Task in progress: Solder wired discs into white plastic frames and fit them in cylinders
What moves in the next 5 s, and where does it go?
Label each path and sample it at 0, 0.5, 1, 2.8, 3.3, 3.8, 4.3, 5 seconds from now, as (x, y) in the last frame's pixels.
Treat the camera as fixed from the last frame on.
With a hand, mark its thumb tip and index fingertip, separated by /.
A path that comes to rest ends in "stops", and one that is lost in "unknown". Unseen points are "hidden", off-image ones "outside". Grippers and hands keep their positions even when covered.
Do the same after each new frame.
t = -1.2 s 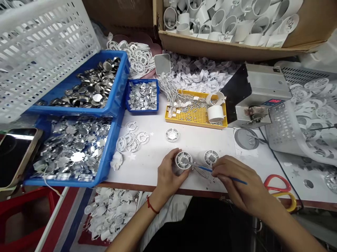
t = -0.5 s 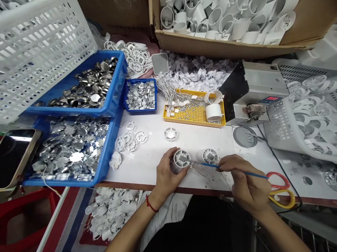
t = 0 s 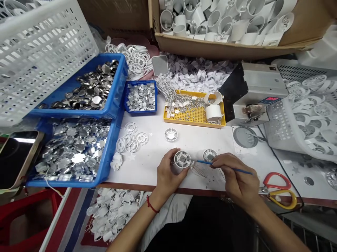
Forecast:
thin blue brush: (221, 167) (224, 185) (294, 145) hidden (270, 165) (270, 165) (270, 165) hidden
round white plastic frame with wired disc: (182, 160) (182, 160) (178, 156) (181, 175) (176, 170) (176, 171) (173, 168) (163, 168)
crumpled white tissue: (116, 162) (116, 162) (116, 162) (149, 186) (153, 172) (166, 182) (122, 163) (111, 163)
left hand: (187, 166)/(177, 150) (187, 166)/(177, 149) (185, 160)/(174, 145) (143, 188)/(150, 180) (155, 173)/(155, 166) (167, 182)/(169, 180) (126, 171)/(126, 170) (127, 172)/(122, 161)
right hand: (222, 166)/(213, 168) (228, 188)/(216, 187) (308, 146)/(289, 145) (178, 180)/(183, 177) (175, 174)/(178, 169) (173, 174)/(177, 170) (175, 175)/(170, 166) (201, 83)/(199, 76)

